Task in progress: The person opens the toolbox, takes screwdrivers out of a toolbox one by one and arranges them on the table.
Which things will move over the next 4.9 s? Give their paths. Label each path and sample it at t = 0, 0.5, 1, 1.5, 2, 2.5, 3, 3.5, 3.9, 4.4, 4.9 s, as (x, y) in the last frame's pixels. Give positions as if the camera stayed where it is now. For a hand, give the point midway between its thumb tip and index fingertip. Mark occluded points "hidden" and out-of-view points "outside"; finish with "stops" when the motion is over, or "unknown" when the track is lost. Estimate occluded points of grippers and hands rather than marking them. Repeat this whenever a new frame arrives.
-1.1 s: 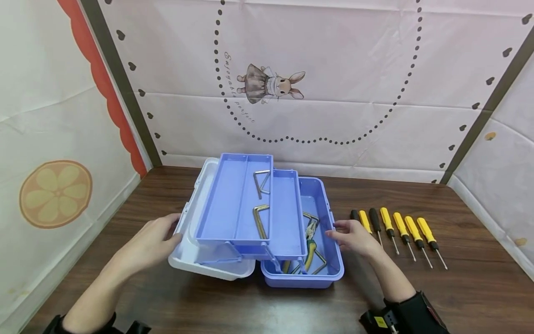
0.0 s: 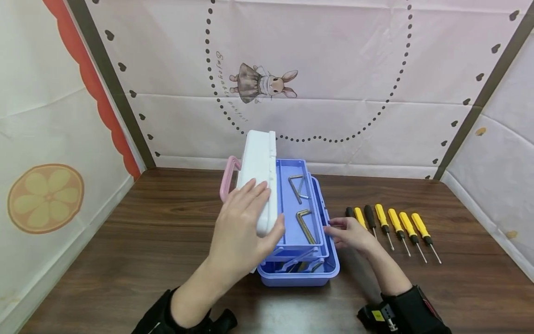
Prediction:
blue toolbox with white lid and pink handle: (286, 217) (283, 217) (284, 217) (287, 218) (292, 219) (296, 220) stops
left hand: (265, 203) (285, 207) (305, 216) (320, 222) (249, 205) (260, 210) (265, 212) stops
right hand: (314, 224) (326, 207) (308, 199) (312, 203) (313, 209) (316, 216) (319, 222) (319, 225) (325, 210) (318, 206) (314, 209)

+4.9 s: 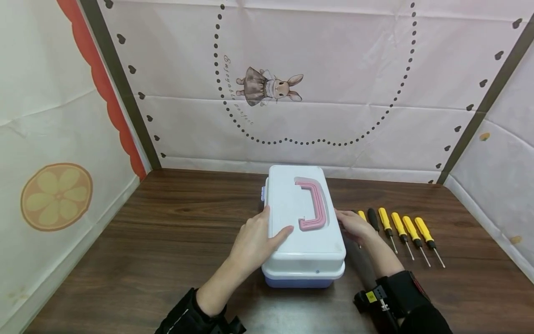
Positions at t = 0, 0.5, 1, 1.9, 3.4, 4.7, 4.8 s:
left hand: (269, 214) (269, 215) (269, 214) (270, 214) (270, 214) (319, 257) (316, 258)
right hand: (318, 211) (326, 211) (334, 211) (327, 204) (321, 208) (303, 175) (306, 176)

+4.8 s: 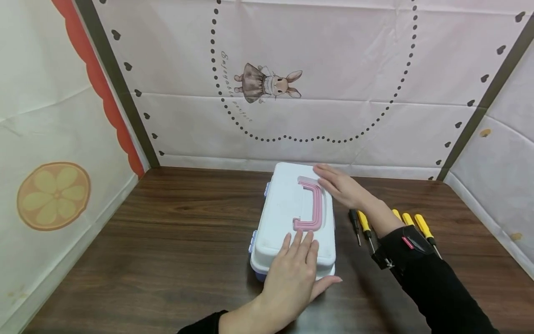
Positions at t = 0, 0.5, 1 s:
left hand: (316, 257) (275, 236) (251, 222)
right hand: (306, 174) (326, 192) (334, 213)

